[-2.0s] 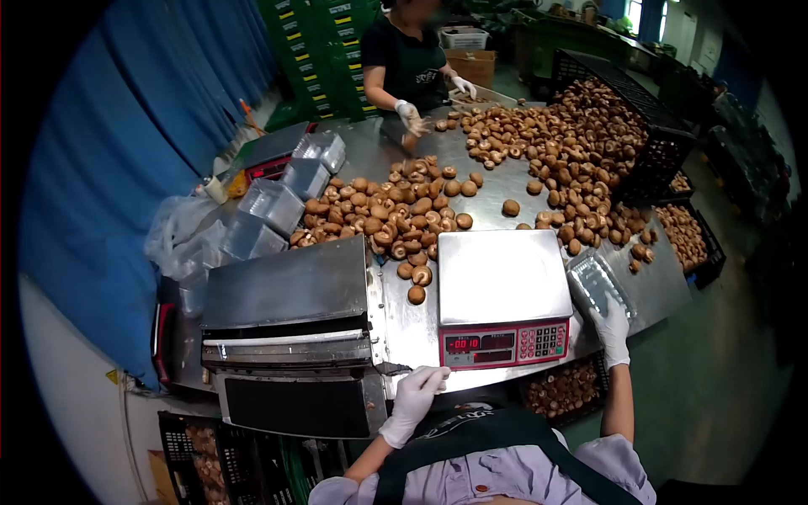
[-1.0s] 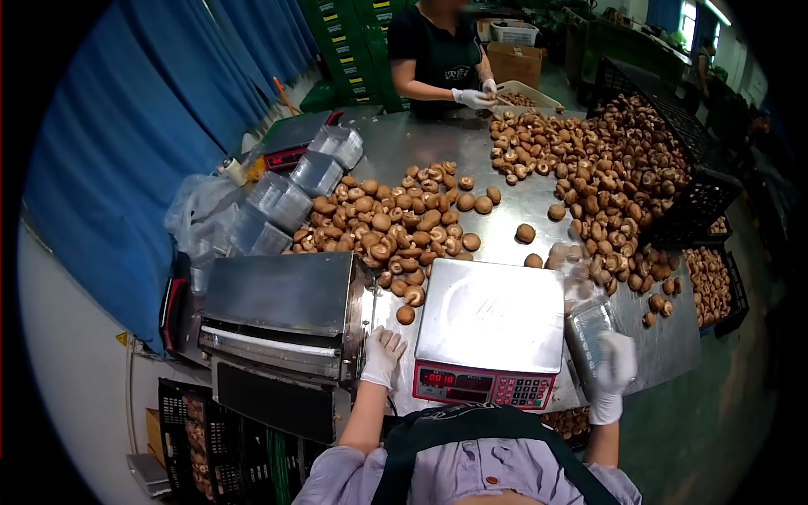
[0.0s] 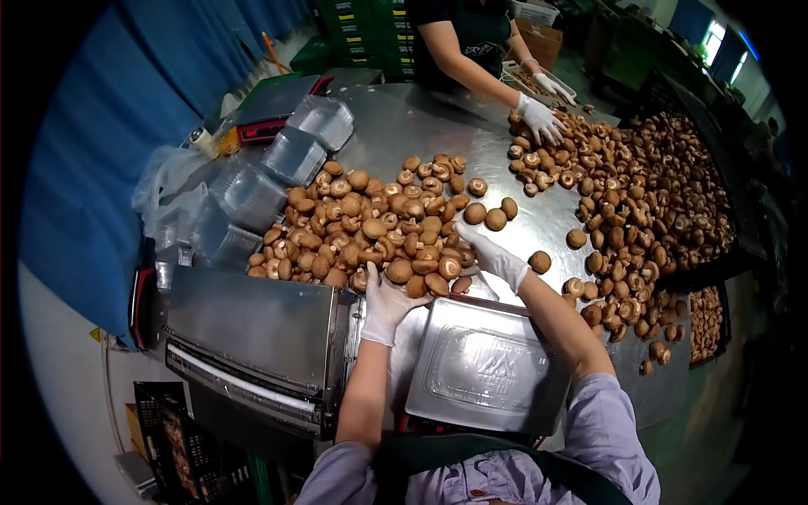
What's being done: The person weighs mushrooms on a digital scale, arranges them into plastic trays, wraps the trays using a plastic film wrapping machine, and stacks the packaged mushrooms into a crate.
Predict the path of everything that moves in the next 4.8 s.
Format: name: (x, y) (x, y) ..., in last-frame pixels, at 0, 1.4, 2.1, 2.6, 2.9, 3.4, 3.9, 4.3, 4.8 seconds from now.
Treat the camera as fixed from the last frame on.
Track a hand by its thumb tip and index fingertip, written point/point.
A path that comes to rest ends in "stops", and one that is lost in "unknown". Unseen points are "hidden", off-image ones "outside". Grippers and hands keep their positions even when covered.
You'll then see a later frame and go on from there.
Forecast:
bunch of brown mushrooms: (427, 268) (498, 366) (504, 374) (497, 372) (504, 376) (505, 377) (505, 377) (495, 372) (502, 383)
left hand: (367, 260)/(403, 260) (494, 378)/(483, 338) (477, 396)/(467, 351) (467, 396)/(476, 361) (463, 385)/(472, 353) (405, 350)/(400, 319) (449, 369)/(465, 347) (442, 361)/(444, 338) (423, 356)/(419, 328)
right hand: (457, 224)/(451, 235) (508, 392)/(528, 356) (538, 393)/(563, 366) (507, 360)/(511, 339) (541, 366)/(548, 347) (614, 454)/(623, 447) (548, 391)/(563, 366) (496, 379)/(504, 351) (555, 385)/(569, 357)

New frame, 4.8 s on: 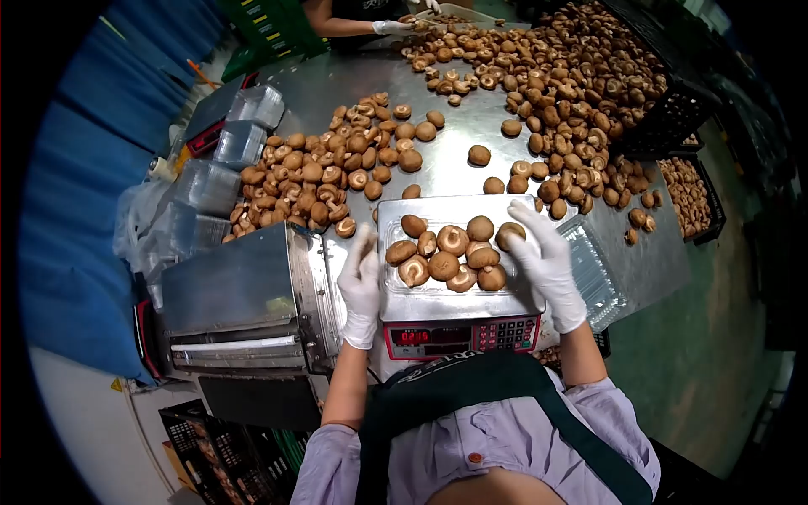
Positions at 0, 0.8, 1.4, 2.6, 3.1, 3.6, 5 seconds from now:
bunch of brown mushrooms: (452, 252) (458, 254) (473, 253) (458, 255) (458, 255) (457, 256) (457, 268)
left hand: (373, 253)/(361, 228) (399, 238)/(386, 213) (450, 269)/(445, 231) (366, 258)/(356, 241) (386, 359)/(383, 337) (380, 253)/(370, 228) (390, 282)/(386, 270)
right hand: (508, 239)/(512, 209) (483, 275)/(493, 243) (532, 261)/(535, 240) (533, 233)/(536, 211) (553, 254)/(549, 243) (522, 233)/(529, 214) (540, 252)/(538, 246)

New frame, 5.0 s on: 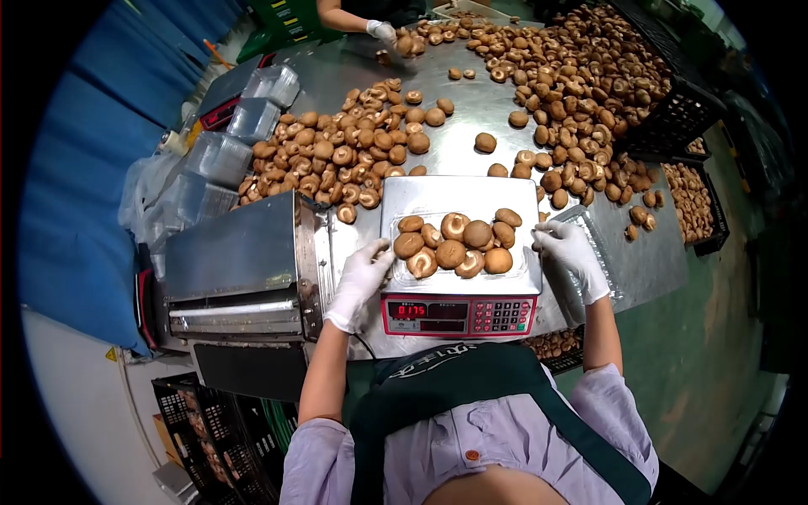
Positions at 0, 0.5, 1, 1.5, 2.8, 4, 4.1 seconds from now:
clear plastic tray: (458, 247) (398, 252) (226, 262) (208, 269) (227, 261) (263, 388) (289, 388)
bunch of brown mushrooms: (457, 244) (397, 249) (226, 259) (208, 267) (227, 260) (263, 388) (289, 388)
clear plastic wrapping film: hidden hidden (248, 316) (247, 308) (257, 255) (280, 377) (302, 379)
left hand: (391, 254)/(388, 244) (327, 259)/(328, 242) (200, 273)/(203, 264) (187, 325)/(192, 319) (184, 256)/(194, 260) (209, 378)/(211, 380) (248, 397)/(251, 396)
right hand: (539, 234)/(537, 230) (482, 248)/(485, 247) (266, 252)/(281, 247) (265, 310)/(256, 300) (267, 228)/(275, 241) (285, 380)/(299, 380) (303, 397)/(320, 399)

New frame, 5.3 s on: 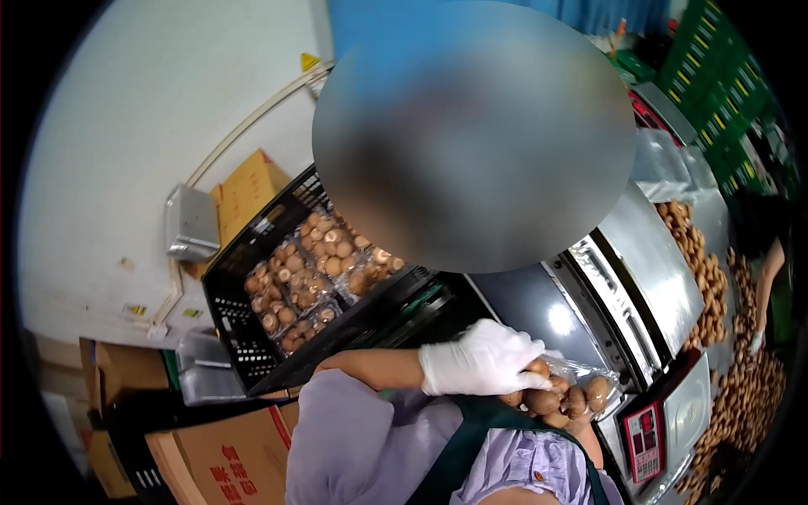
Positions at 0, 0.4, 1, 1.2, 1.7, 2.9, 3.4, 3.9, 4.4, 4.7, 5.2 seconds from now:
clear plastic tray: (555, 394) (317, 268) (337, 247) (337, 247) (337, 247) hidden hidden hidden hidden hidden hidden
clear plastic tray: hidden hidden hidden hidden (683, 479) (693, 484) (687, 419) stops
bunch of brown mushrooms: (555, 394) (317, 268) (337, 247) (337, 247) (337, 247) hidden hidden hidden hidden hidden hidden
clear plastic wrapping film: (562, 388) (320, 265) (337, 247) (337, 247) (337, 247) hidden hidden hidden hidden hidden hidden
brown mushroom: (646, 383) (646, 383) (646, 383) (646, 383) (646, 383) (637, 373) (662, 355) hidden hidden hidden hidden
loose heap of brown mushrooms: (699, 463) (699, 463) (699, 463) (699, 463) (699, 463) (699, 463) (699, 463) (699, 463) (700, 462) (700, 459) (695, 443)
left hand: (540, 381)/(532, 354) (289, 264)/(291, 273) (306, 287)/(296, 285) (370, 228)/(370, 222) (614, 376)/(620, 374) (633, 374)/(639, 363) (660, 359)/(663, 340) unknown
right hand: (544, 351)/(531, 348) (545, 325)/(540, 322) (543, 323)/(538, 324) (561, 335)/(560, 325) (676, 462)/(678, 462) (699, 475)/(702, 474) (705, 455)/(703, 449) (689, 499)/(685, 497) (716, 468)/(713, 464) (713, 465)/(712, 458) (712, 452)/(711, 446)

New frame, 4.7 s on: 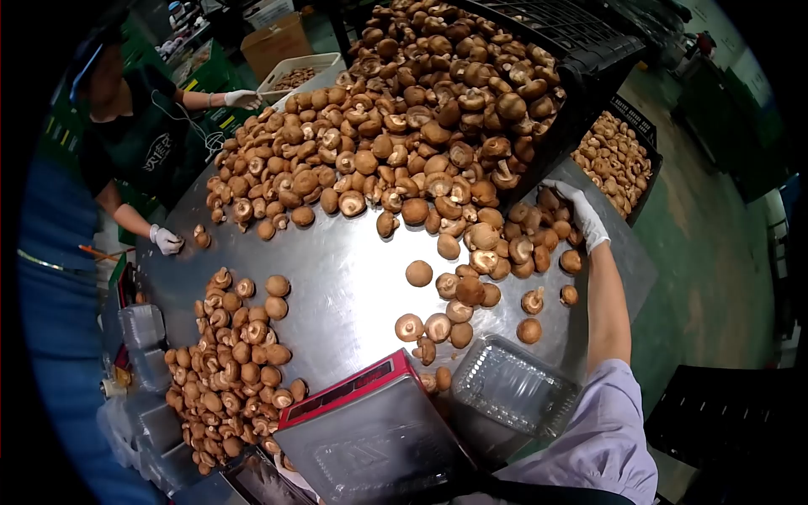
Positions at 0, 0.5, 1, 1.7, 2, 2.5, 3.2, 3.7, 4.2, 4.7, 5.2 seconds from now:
brown mushroom: hidden hidden hidden (293, 461) (294, 460) (292, 461) (294, 461) (293, 460) (292, 460) (279, 450) (261, 425)
loose heap of brown mushrooms: (534, 227) (490, 267) (407, 266) (402, 266) (402, 266) (409, 268) (398, 265) (417, 261) (409, 265) (406, 276) (406, 276)
small cluster of brown mushrooms: (569, 271) (569, 271) (569, 271) (560, 267) (568, 253) (481, 275) (477, 281) (459, 280) (448, 278) hidden hidden
right hand: (557, 183)/(542, 182) (520, 221)/(510, 212) (410, 205)/(420, 202) (562, 225)/(567, 209) (580, 253)/(586, 238) (455, 254)/(460, 225) (569, 218)/(570, 207) (460, 262)/(468, 235) (439, 235)/(445, 210) (277, 305)/(293, 291) (229, 369)/(237, 345)

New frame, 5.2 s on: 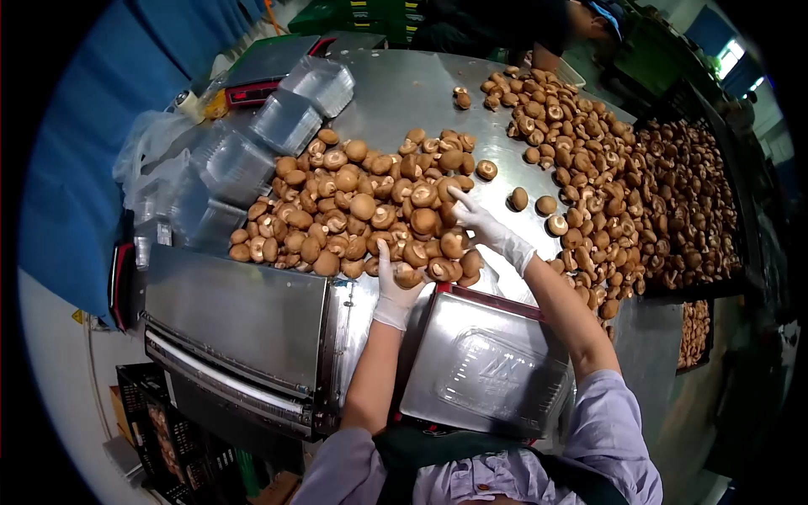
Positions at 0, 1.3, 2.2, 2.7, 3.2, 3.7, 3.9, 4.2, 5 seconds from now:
bunch of brown mushrooms: (433, 250) (510, 364) (518, 380) (521, 379) (520, 384) (520, 384) (520, 384) (517, 375) (514, 381)
small handful of brown mushrooms: hidden hidden hidden (410, 282) (389, 243) (398, 304) (526, 392) (544, 372) (534, 367)
left hand: (376, 239)/(418, 232) (521, 378)/(521, 347) (497, 380)/(499, 358) (520, 379)/(528, 351) (404, 268)/(384, 222) (416, 301)/(389, 274) (523, 381)/(534, 344) (531, 416)/(554, 363) (369, 306)/(361, 290)
right hand: (452, 208)/(450, 197) (513, 390)/(529, 364) (568, 378)/(583, 351) (562, 382)/(579, 360) (575, 378)/(588, 360) (587, 389)/(599, 373) (577, 391)/(591, 374) (560, 395)/(573, 377) (583, 397)/(597, 384)

